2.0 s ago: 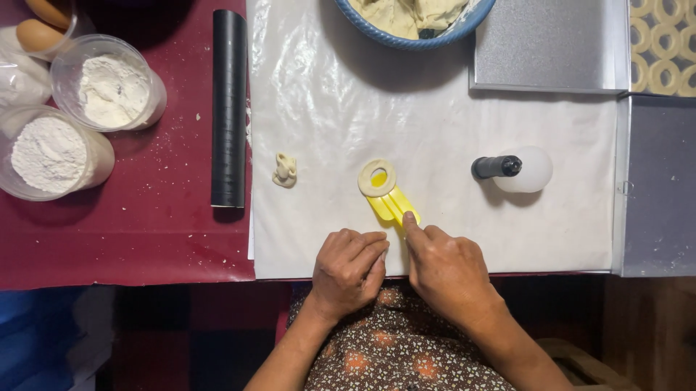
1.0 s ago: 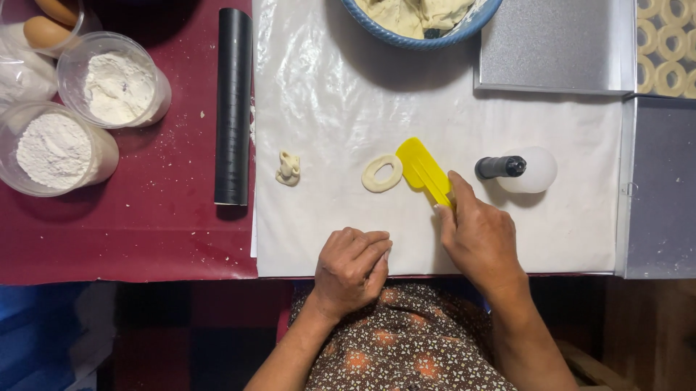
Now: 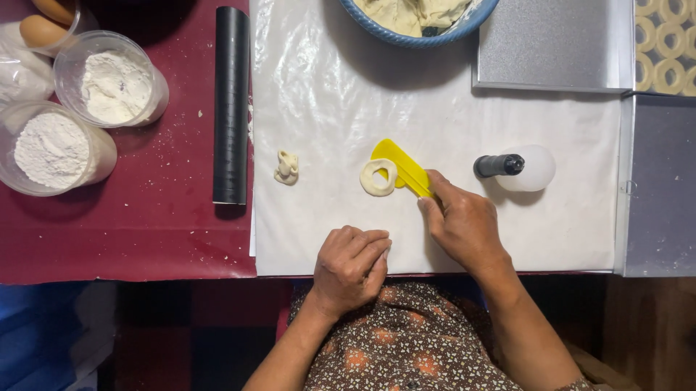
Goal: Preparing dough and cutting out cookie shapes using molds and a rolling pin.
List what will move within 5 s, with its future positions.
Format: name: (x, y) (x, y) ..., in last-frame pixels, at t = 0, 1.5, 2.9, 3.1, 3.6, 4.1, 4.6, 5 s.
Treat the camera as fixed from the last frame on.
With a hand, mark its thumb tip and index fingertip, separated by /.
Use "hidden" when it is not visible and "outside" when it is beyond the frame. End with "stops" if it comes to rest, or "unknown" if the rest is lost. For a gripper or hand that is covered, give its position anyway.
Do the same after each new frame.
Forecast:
yellow plastic spatula: (409, 172) (403, 188) (561, 39) (540, 12) (503, 2) stops
dough ring: (378, 177) (373, 189) (529, 28) outside outside outside outside outside
left hand: (381, 252)/(386, 242) (370, 241)/(374, 231) (477, 99)/(485, 76) (471, 94)/(479, 70) (478, 89)/(487, 66) (489, 62)/(495, 34) (478, 71)/(483, 44) (477, 71)/(483, 46)
right hand: (424, 200)/(426, 172) (421, 216)/(420, 186) (568, 75)/(573, 48) (541, 42)/(546, 22) (502, 32)/(516, 9) (504, 30)/(520, 3) (501, 19)/outside (499, 21)/(507, 5)

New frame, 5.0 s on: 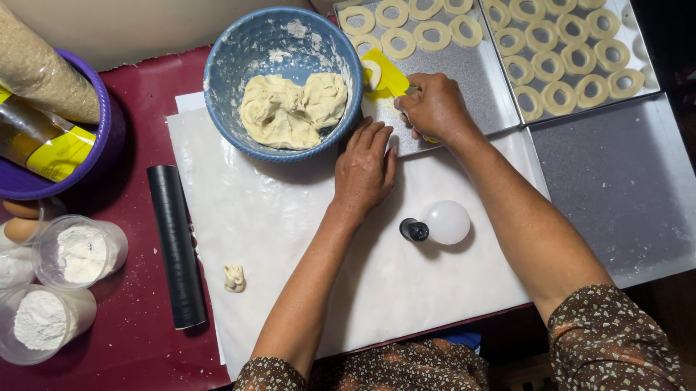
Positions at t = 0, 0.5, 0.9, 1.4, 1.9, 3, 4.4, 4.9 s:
yellow plastic spatula: (394, 79) (392, 78) (393, 80) (395, 81) (400, 79) (411, 71) (421, 72) (414, 72)
left hand: (391, 151)/(388, 129) (392, 149)/(389, 128) (392, 151)/(390, 129) (392, 140)/(388, 113) (401, 126)/(389, 102) (401, 127)/(388, 96) (405, 135)/(395, 114) (405, 134)/(392, 108)
right hand: (397, 101)/(403, 81) (396, 101)/(401, 84) (393, 103)/(395, 93) (400, 107)/(410, 84) (407, 106)/(417, 92) (428, 97)/(434, 81) (439, 95)/(444, 73) (433, 96)/(436, 69)

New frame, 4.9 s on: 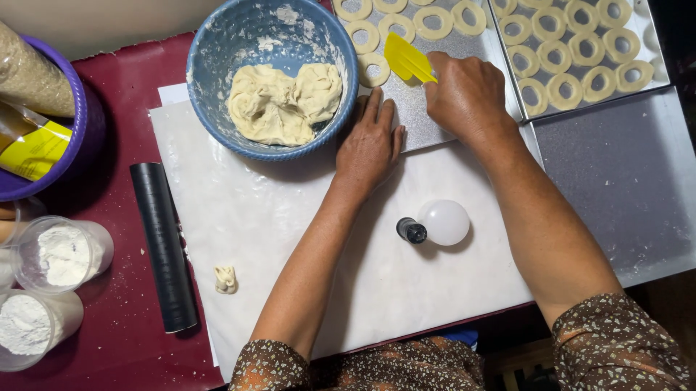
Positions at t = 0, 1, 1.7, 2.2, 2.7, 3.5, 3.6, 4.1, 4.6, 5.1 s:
yellow plastic spatula: (412, 62) (508, 66) (355, 293) (361, 256) (323, 309) (378, 273) (378, 273) (394, 261) (414, 261) (439, 268)
small lump of dough: (225, 279) (225, 279) (225, 279) (227, 277) (311, 262) (353, 154) (385, 192) (401, 237) (422, 161) (424, 155)
small black cylindrical cutter: (411, 230) (411, 230) (411, 230) (411, 230) (411, 230) (411, 230) (411, 230) (409, 244) (424, 184) (422, 186)
left hand: (402, 128)/(389, 100) (398, 157)/(394, 130) (198, 321)/(191, 302) (232, 285)/(220, 279) (294, 264)/(309, 255) (372, 278)/(351, 238) (374, 282)/(354, 240) (408, 286)/(371, 227) (424, 286)/(397, 224) (446, 278)/(415, 239)
right hand: (432, 88)/(436, 59) (508, 106)/(522, 63) (377, 317)/(373, 274) (379, 280)/(384, 246) (310, 320)/(306, 272) (350, 177)/(346, 147) (378, 212)/(380, 187) (413, 251)/(401, 240) (426, 176)/(423, 160) (423, 171)/(426, 151)

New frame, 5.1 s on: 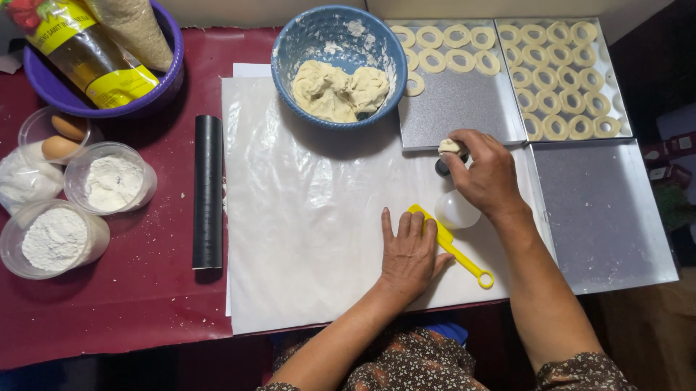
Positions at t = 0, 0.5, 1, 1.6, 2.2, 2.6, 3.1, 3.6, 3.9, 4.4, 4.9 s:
small lump of dough: (448, 147) (379, 97) hidden hidden (339, 87) (319, 198) (323, 254) hidden hidden hidden hidden
left hand: (452, 260)/(429, 221) (333, 124)/(338, 98) (329, 102)/(329, 89) (324, 85)/(324, 84) (317, 103)/(317, 89) (305, 171)/(317, 147) (282, 218)/(308, 173) (320, 224)/(350, 201) (308, 228)/(338, 200) (300, 224)/(328, 200) (307, 233)/(332, 202)
right hand: (448, 155)/(453, 140) (377, 110)/(373, 85) (344, 94)/(342, 88) (339, 77)/(340, 77) (350, 93)/(339, 73) (317, 194)/(316, 176) (324, 251)/(328, 192) (331, 224)/(329, 176) (317, 273)/(319, 210) (319, 263)/(323, 207) (328, 254)/(327, 206)

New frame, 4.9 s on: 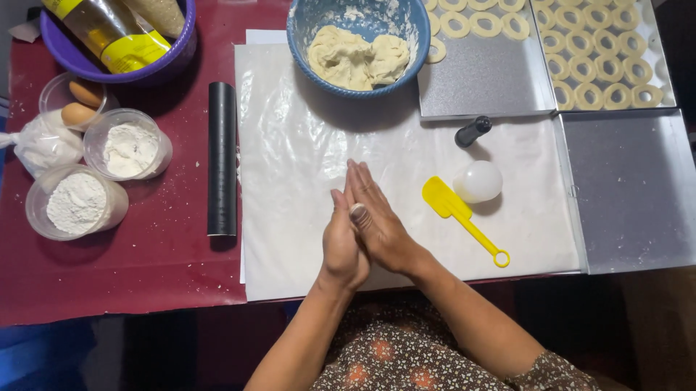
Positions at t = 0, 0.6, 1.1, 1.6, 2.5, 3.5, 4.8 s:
small lump of dough: hidden (375, 215) hidden hidden (372, 209) (358, 214) (364, 222)
left hand: (333, 190)/(356, 164) (350, 193)/(377, 169) (352, 196)/(373, 176) (344, 194)/(356, 164) (364, 204)/(374, 212) (335, 198)/(351, 206) (348, 205)/(356, 210)
right hand: (353, 210)/(352, 167) (371, 155)/(360, 133) (360, 177)/(358, 136) (341, 195)/(342, 151) (377, 211)/(373, 208) (366, 230)/(367, 223) (389, 227)/(378, 205)

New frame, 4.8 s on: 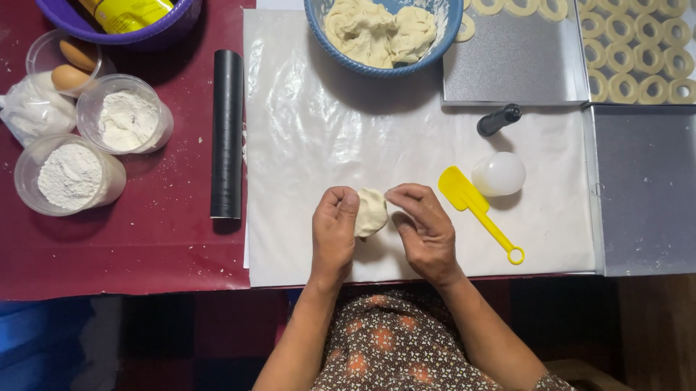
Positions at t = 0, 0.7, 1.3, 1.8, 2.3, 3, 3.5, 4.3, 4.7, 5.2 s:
small lump of dough: (369, 212) (370, 224) (369, 216) (374, 224) (365, 218) (358, 203) (356, 184) stops
black rolling pin: (226, 134) (226, 134) (226, 134) (226, 134) (226, 134) (226, 134) (226, 134) (226, 134) (221, 131) (314, 163)
left hand: (353, 193)/(361, 198) (352, 193)/(361, 211) (350, 192)/(362, 208) (362, 193)/(366, 207) (348, 192)/(354, 210) (346, 171)/(338, 190) (340, 155)/(332, 162) (340, 182)/(342, 172) (240, 157)/(203, 137) (295, 195)/(282, 157)
right hand: (396, 221)/(387, 197) (380, 221)/(372, 222) (374, 218)/(368, 205) (374, 205)/(368, 213) (375, 196)/(368, 201) (370, 186)/(367, 189) (368, 173)/(375, 176) (375, 178)/(376, 176) (377, 179)/(375, 173) (406, 166)/(407, 160)

